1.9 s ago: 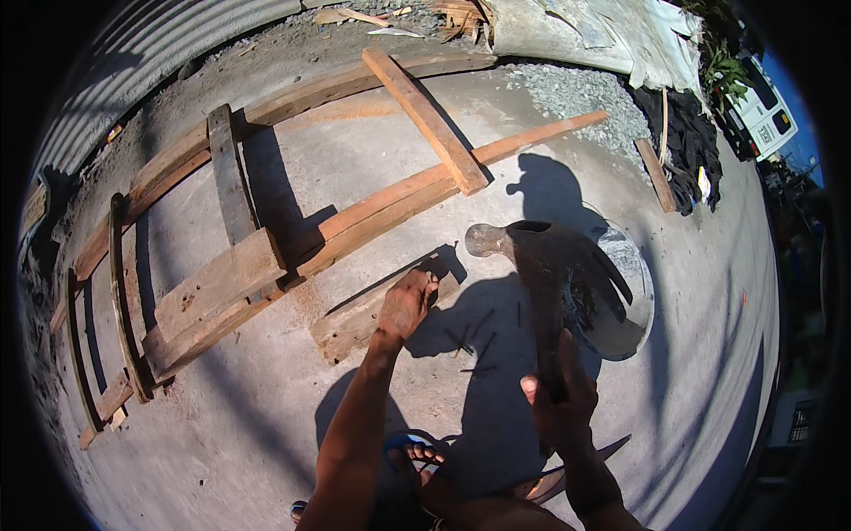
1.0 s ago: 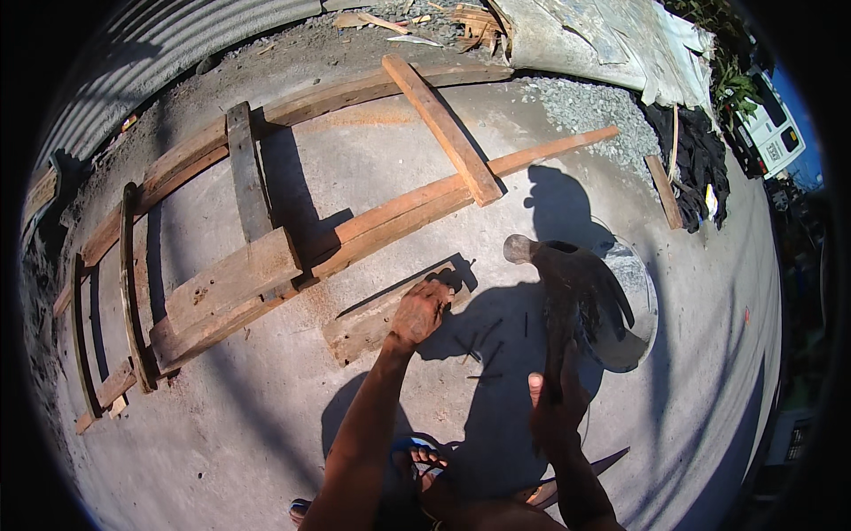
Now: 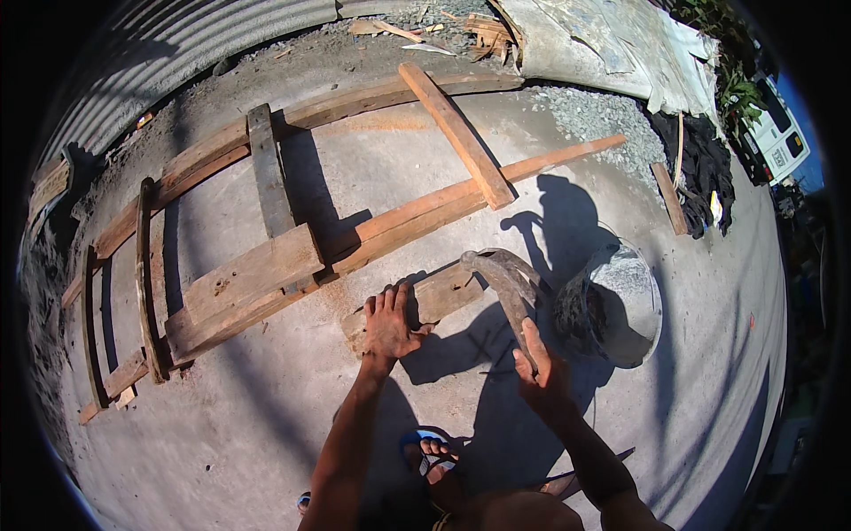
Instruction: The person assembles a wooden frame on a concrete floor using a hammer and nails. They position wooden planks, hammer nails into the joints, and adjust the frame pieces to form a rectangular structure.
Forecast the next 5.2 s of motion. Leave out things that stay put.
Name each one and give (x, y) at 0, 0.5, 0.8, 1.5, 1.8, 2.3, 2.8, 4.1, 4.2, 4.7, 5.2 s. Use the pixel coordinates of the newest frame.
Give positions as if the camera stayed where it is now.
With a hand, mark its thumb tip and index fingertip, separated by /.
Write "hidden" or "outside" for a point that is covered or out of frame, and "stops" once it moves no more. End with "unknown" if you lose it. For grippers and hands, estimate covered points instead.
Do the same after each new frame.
claw hammer: (512, 303) (601, 362) (571, 411) (548, 410) (535, 402) (509, 366) (464, 367) (470, 366) (475, 361) (519, 361) (507, 354)
rusty nail: (477, 337) (475, 334) (473, 333) (478, 344) (441, 348) (428, 352) (422, 356) (428, 355) (430, 346) (434, 337) (436, 336)
left hand: (430, 332)/(403, 286) (466, 362)/(477, 341) (454, 345)/(465, 327) (458, 349)/(472, 331) (423, 367)/(418, 354) (418, 362)/(414, 354) (424, 363)/(422, 357) (426, 362)/(412, 346) (425, 365)/(414, 351) (437, 357)/(421, 345) (445, 354)/(411, 335)
right hand: (520, 356)/(529, 338) (566, 390)/(606, 360) (552, 453)/(569, 430) (531, 451)/(550, 431) (521, 447)/(536, 425) (504, 420)/(518, 389) (482, 406)/(479, 382) (489, 405)/(489, 378) (490, 407)/(495, 377) (511, 412)/(528, 383) (499, 400)/(513, 372)

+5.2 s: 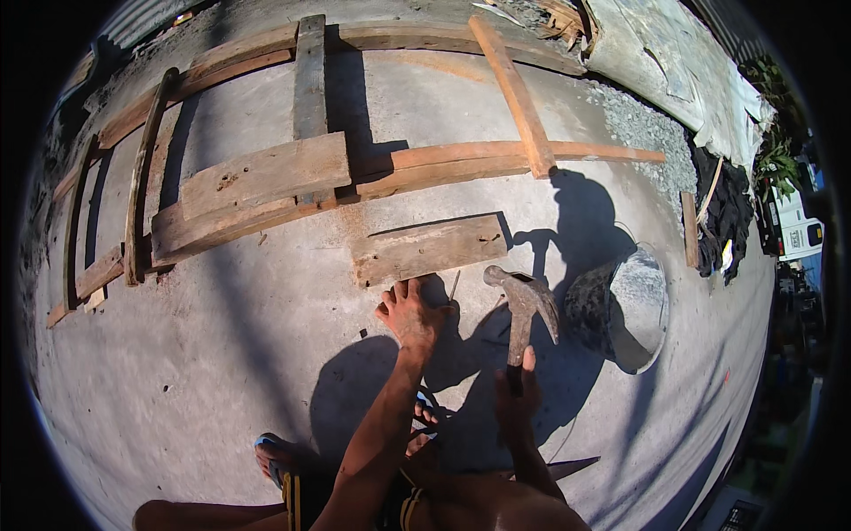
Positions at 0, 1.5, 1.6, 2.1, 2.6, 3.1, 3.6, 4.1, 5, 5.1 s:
claw hammer: (520, 325) (507, 334) (488, 337) (488, 329) (487, 342) (541, 361) (512, 313) (470, 235) (444, 238) (461, 229)
rusty nail: (455, 287) (454, 309) (453, 309) (453, 312) (453, 308) (436, 267) (418, 222) (408, 225) (416, 232) (416, 229)
left hand: (449, 310)/(419, 282) (449, 338)/(443, 330) (448, 336)/(440, 327) (455, 330)/(434, 314) (454, 329)/(423, 298) (431, 317)/(439, 305) (415, 227)/(413, 222) (410, 233)/(405, 229) stops
right hand: (499, 372)/(523, 346) (484, 378)/(502, 354) (481, 377)/(496, 354) (488, 377)/(506, 351) (483, 382)/(503, 356) (517, 405)/(544, 382) (492, 376)/(516, 342) (470, 312)/(490, 260) (471, 308)/(469, 256) (480, 303)/(482, 249)

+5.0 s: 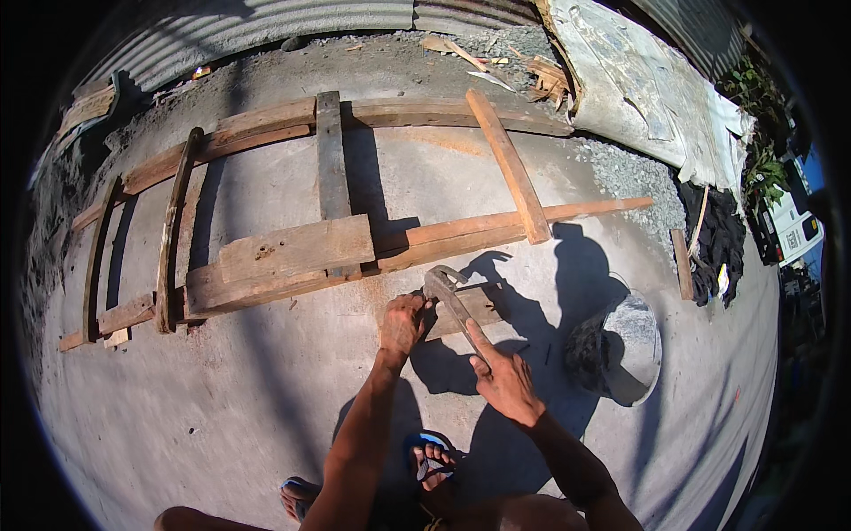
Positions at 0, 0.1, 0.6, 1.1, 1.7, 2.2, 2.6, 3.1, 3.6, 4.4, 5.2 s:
claw hammer: (456, 307) (470, 299) (515, 294) (565, 396) (584, 396) (636, 342) (496, 333) (480, 344) (497, 362) (478, 357) (465, 327)
short wooden plank: (440, 316) (440, 316) (440, 316) (444, 317) (463, 226) (471, 228) (474, 228) (475, 225) (451, 222) (472, 233) (452, 230)
rusty nail: (429, 300) (430, 297) (431, 304) (429, 304) (446, 214) (456, 216) (453, 216) (461, 214) hidden hidden (422, 209)
left hand: (428, 302)/(425, 302) (428, 304)/(425, 300) (427, 320)/(429, 307) (401, 350)/(397, 298) (427, 265)/(418, 218) (422, 267)/(431, 222) (418, 261)/(428, 216) (436, 267)/(436, 211) (446, 247)/(419, 231) (426, 249)/(401, 236) (402, 229)/(401, 214)
right hand: (480, 362)/(477, 320) (487, 357)/(487, 314) (507, 355)/(522, 314) (539, 441)/(566, 414) (564, 438)/(587, 413) (629, 392)/(648, 351) (481, 359)/(485, 350) (461, 378)/(468, 372) (473, 382)/(487, 377) (453, 382)/(475, 378) (438, 332)/(436, 336)

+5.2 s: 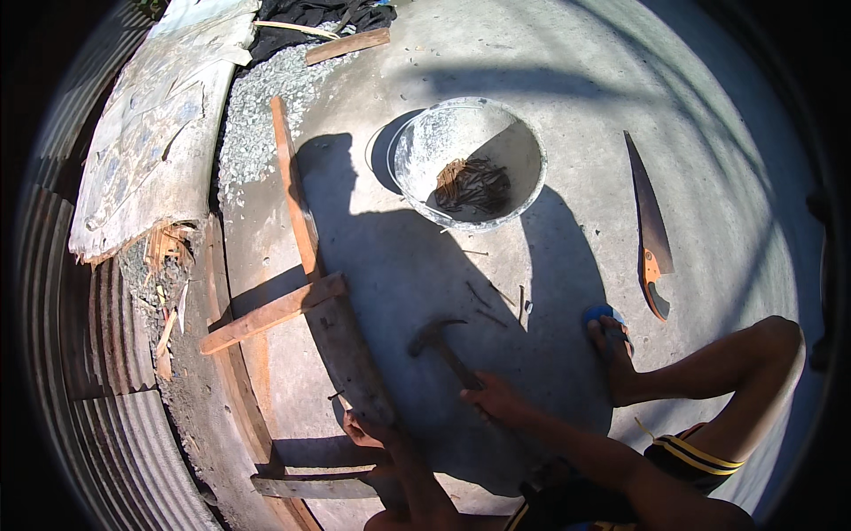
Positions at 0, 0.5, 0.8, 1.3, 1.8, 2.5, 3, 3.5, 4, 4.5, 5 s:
claw hammer: (453, 361) (456, 358) (450, 365) (450, 364) (432, 313) (311, 460) (273, 169) (307, 195) (327, 266) (381, 320) (340, 351)
short wooden plank: (352, 368) (348, 363) (345, 365) (345, 373) (356, 362) (358, 356) (355, 357) (360, 350) (349, 364) stops
left hand: (363, 412)/(348, 412) (378, 400)/(338, 409) (376, 405)/(335, 406) (386, 408)/(335, 410) (395, 395)/(348, 397) (392, 389)/(352, 392) (386, 389)/(349, 393) (381, 387)/(355, 387) (378, 393)/(338, 395) stops
right hand: (462, 395)/(465, 389) (472, 393)/(475, 385) (466, 400)/(473, 394) (466, 398)/(470, 391) (463, 388)/(464, 361) (346, 435)/(348, 355) (346, 357)/(341, 265) (377, 324)/(388, 247) (388, 333)/(378, 281) (411, 347)/(388, 308) (386, 367)/(352, 337)

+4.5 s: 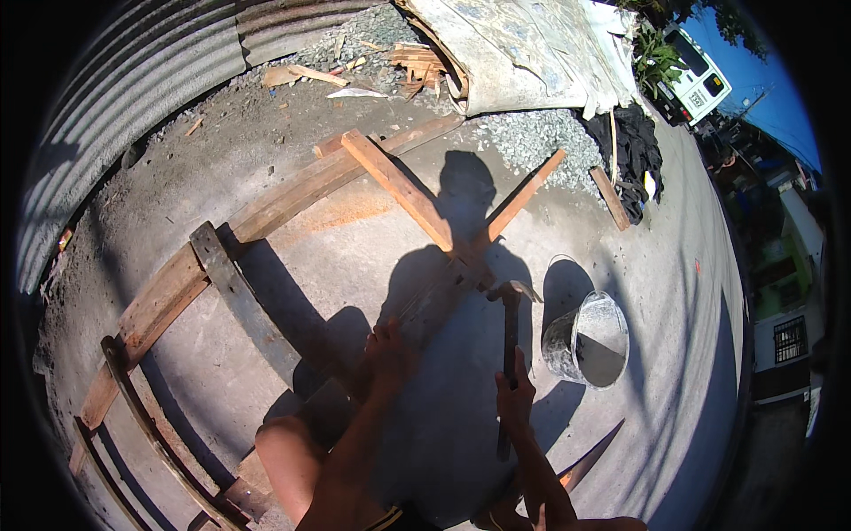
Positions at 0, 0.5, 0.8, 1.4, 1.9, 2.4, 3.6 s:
claw hammer: (511, 339) (481, 318) (736, 341) (770, 346) (565, 341) (496, 324) (484, 429)
left hand: (406, 354)/(391, 320) (406, 351)/(391, 318) (411, 356)/(394, 321) (410, 359)/(388, 315) (393, 364)/(375, 308) (406, 369)/(382, 310) (392, 369)/(368, 327)
right hand: (500, 368)/(525, 341) (490, 360)/(510, 328) (677, 358)/(710, 341) (713, 353)/(721, 332) (543, 393)/(571, 368) (503, 360)/(515, 320) (470, 464)/(467, 461)

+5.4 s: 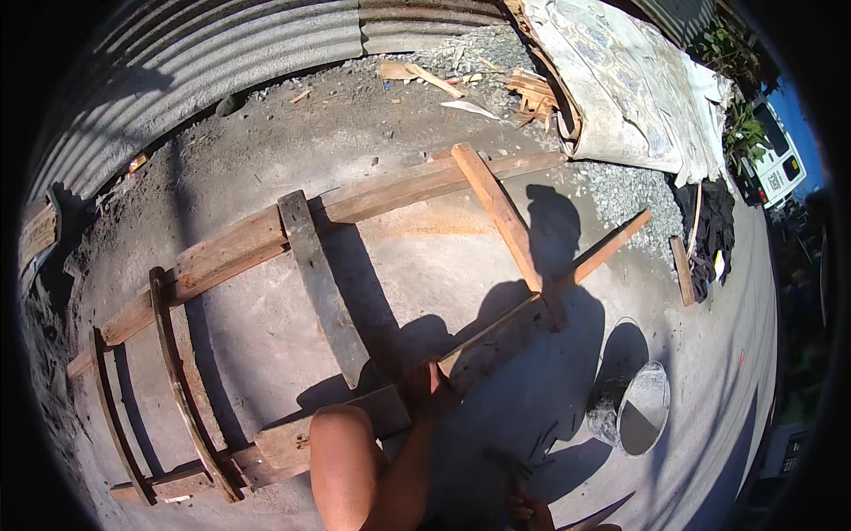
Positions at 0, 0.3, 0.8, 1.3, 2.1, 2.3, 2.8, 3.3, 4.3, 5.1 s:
claw hammer: (513, 481) (516, 465) (509, 452) (686, 430) (598, 401) (648, 419) (672, 493) (674, 457) (558, 381) hidden
left hand: (457, 383)/(422, 349) (465, 389)/(431, 350) (467, 384)/(438, 344) (457, 385)/(432, 344) (460, 380)/(436, 343) (461, 379)/(438, 343) (461, 378)/(439, 344) (462, 385)/(439, 353) (464, 371)/(442, 346) (446, 360)/(432, 342)
right hand: (521, 489)/(510, 489) (524, 487)/(513, 488) (506, 486)/(513, 476) (624, 486)/(640, 452) (554, 454)/(592, 428) (564, 449)/(604, 432) (577, 471)/(600, 442) (707, 492)/(711, 481) (544, 428)/(570, 406) unknown

